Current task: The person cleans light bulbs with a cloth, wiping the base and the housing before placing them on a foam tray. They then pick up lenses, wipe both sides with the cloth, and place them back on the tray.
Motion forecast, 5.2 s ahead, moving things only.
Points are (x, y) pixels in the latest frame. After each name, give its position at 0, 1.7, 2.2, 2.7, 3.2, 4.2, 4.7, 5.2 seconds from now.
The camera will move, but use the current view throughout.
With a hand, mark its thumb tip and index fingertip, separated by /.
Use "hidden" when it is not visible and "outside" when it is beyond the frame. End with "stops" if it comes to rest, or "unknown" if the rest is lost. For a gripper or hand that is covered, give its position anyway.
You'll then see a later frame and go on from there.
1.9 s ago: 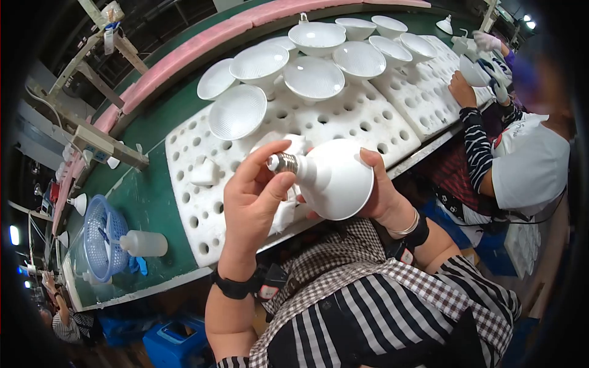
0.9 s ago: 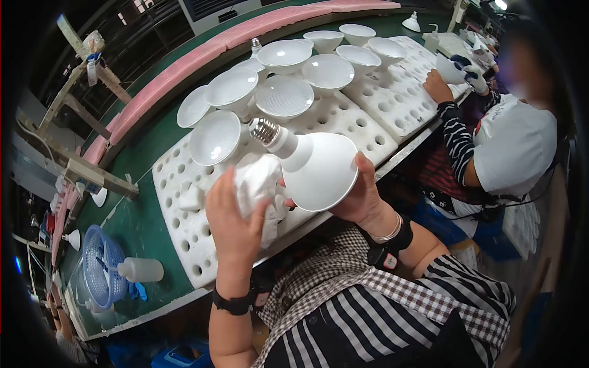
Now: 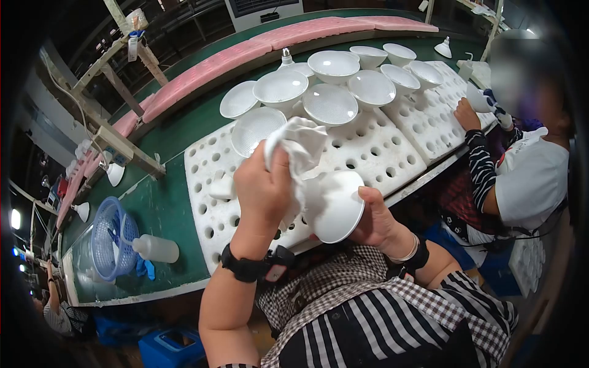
white reflector light bulb: (329, 204) (354, 189) (309, 187) (306, 171) (156, 104) (172, 128) stops
white cloth: (296, 156) (284, 209) stops
left hand: (289, 156)/(284, 151) (131, 304)/(166, 303) (260, 207)/(262, 193) (276, 210)/(272, 188) (135, 116)/(133, 109) (216, 169)/(215, 170) (248, 236)/(245, 229) (289, 152)/(251, 111)
right hand: (364, 186)/(321, 181) (364, 246)/(386, 138) (335, 238)/(346, 149) (327, 204)/(329, 136) (328, 197)/(317, 180) (347, 206)/(345, 187) (347, 229)/(346, 209) (327, 217)/(327, 204)

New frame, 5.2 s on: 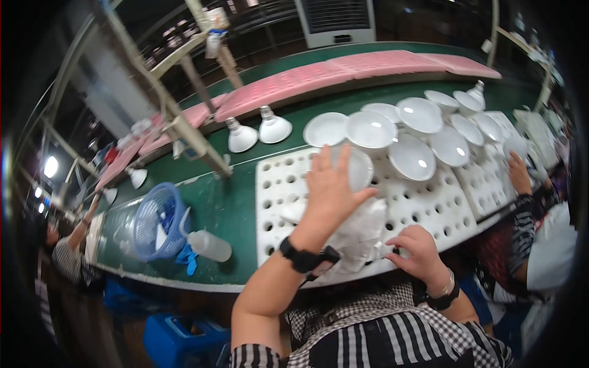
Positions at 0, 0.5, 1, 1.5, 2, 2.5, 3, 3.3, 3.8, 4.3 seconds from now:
white reflector light bulb: (371, 132) (371, 132) (380, 130) (382, 128) (383, 159) (375, 258) (357, 246) (362, 228) (360, 228) (371, 223)
left hand: (369, 192)/(343, 146) (384, 163)/(377, 109) (386, 152)/(385, 109) (392, 149)/(388, 109) (403, 180)/(405, 125) (396, 303)/(409, 242) (346, 238)/(333, 199) (304, 231)/(300, 208) (322, 239)/(323, 214) (372, 250)/(373, 230)
right hand: (388, 257)/(392, 245) (384, 253)/(385, 247) (390, 253)/(392, 248) (388, 254)/(391, 252) (397, 254)/(404, 224) (371, 275)/(370, 251) (365, 256)/(370, 232) (373, 243)/(380, 220) (373, 245)/(376, 222) (379, 238)/(385, 215)

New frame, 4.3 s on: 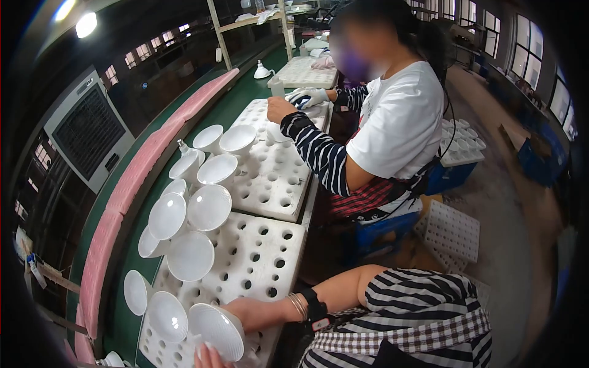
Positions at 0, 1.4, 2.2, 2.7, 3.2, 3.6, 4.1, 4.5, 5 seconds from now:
white reflector light bulb: (217, 332) (223, 332) (228, 315) (239, 318) (244, 328) (247, 335) (262, 343) (248, 330) (238, 335)
white cloth: (222, 338) (222, 338) (222, 338) (237, 351) (221, 330) (213, 351) (231, 330) (223, 355) (202, 346)
small white sponge: hidden (227, 328) (186, 365) outside stops
left hand: (227, 361)/(214, 348) (257, 344)/(242, 333) outside/(182, 361) (243, 349)/(228, 344) (221, 324)/(197, 312) (208, 344)/(202, 340) (236, 326)/(222, 322) (213, 351)/(215, 341) (241, 352)/(207, 341)
right hand: (232, 337)/(216, 321) (239, 341)/(220, 331) (232, 332)/(210, 313) (243, 333)/(219, 311) (238, 336)/(226, 327) (249, 341)/(234, 330) (242, 337)/(230, 332) (244, 332)/(237, 321) (240, 333)/(233, 323)

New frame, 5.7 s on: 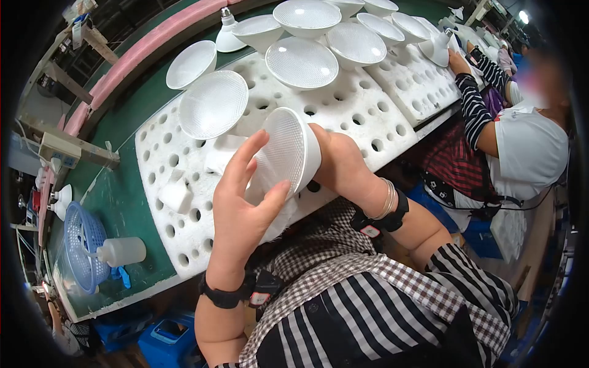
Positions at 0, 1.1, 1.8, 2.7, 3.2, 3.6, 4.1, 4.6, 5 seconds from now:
white reflector light bulb: (287, 155) (287, 162) (291, 181) (308, 188) (298, 174) (289, 162) (272, 165) (261, 162) (289, 168)
white cloth: (230, 161) (230, 161) (230, 161) (290, 156) (327, 171) (217, 169) (221, 154) (210, 205) (210, 205)
left hand: (285, 186)/(260, 134) (280, 141)/(254, 95) (275, 141)/(259, 99) (280, 133)/(284, 121) (315, 175)/(312, 127) (210, 185)/(202, 167) (233, 175)/(212, 147) (293, 209)/(294, 173) (244, 179)/(227, 153)
right hand: (300, 158)/(303, 135) (305, 161)/(304, 147) (298, 176)/(296, 153) (305, 178)/(301, 161) (310, 183)/(304, 157) (313, 182)/(305, 146) (302, 196)/(297, 148) (301, 202)/(301, 157) (319, 237)/(337, 114)

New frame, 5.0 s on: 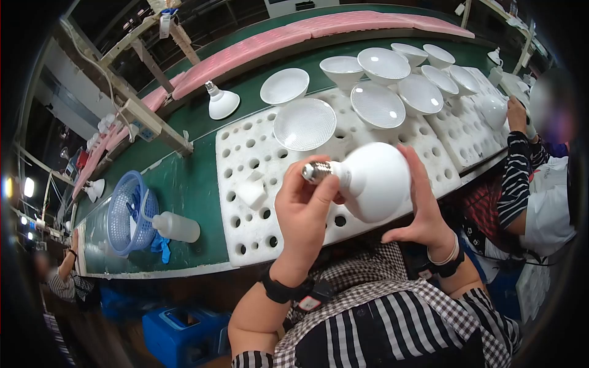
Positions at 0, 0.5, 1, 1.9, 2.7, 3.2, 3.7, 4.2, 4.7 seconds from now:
white reflector light bulb: (368, 180) (373, 196) (365, 182) (355, 194) (367, 188) (356, 184) (360, 184) (352, 187) (342, 196)
small white sponge: (251, 193) (251, 193) (243, 188) (288, 176) (296, 161) (289, 160) (279, 151) (284, 167) (288, 150)
left hand: (339, 179)/(327, 159) (322, 188)/(329, 181) (257, 199)/(253, 186) (304, 173)/(302, 165) (288, 165)/(287, 145) (299, 152)/(302, 147) (265, 153)/(272, 138) (290, 155)/(292, 155) (296, 173)/(302, 156)
right hand: (376, 242)/(404, 148) (395, 233)/(391, 150) (386, 201)/(382, 147) (396, 174)/(349, 173) (401, 166)/(362, 164) (360, 228)/(378, 142) (395, 157)/(349, 165) (352, 239)/(392, 145) (376, 166)/(336, 177)

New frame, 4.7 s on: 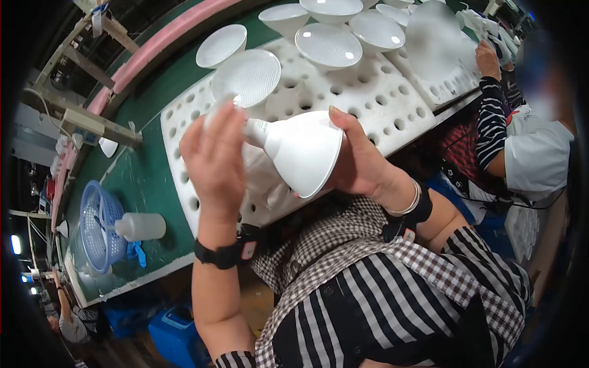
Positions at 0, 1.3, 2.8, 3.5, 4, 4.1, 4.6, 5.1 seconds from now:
white reflector light bulb: (299, 150) (316, 133) (320, 154) (314, 137) (317, 157) (318, 151) (346, 130) (352, 131)
white cloth: (265, 179) (265, 179) (207, 147) (234, 130) (256, 125) (229, 123) (292, 160) (292, 160)
small white sponge: (224, 109) (308, 148) hidden hidden hidden hidden (206, 133) (206, 133)
left hand: (238, 133)/(241, 112) (316, 163)/(309, 140) (174, 147)/(197, 121) (207, 128)/(207, 111) (225, 108)/(241, 115) (193, 117)/(220, 112) (271, 134)/(272, 120) (322, 135)/(310, 101)
right hand: (333, 108)/(288, 130) (339, 104)/(296, 112) (353, 103)/(305, 119) (358, 132)/(329, 96) (343, 119)/(298, 128) (348, 108)/(300, 126) (395, 95)/(327, 100) (387, 98)/(326, 99)

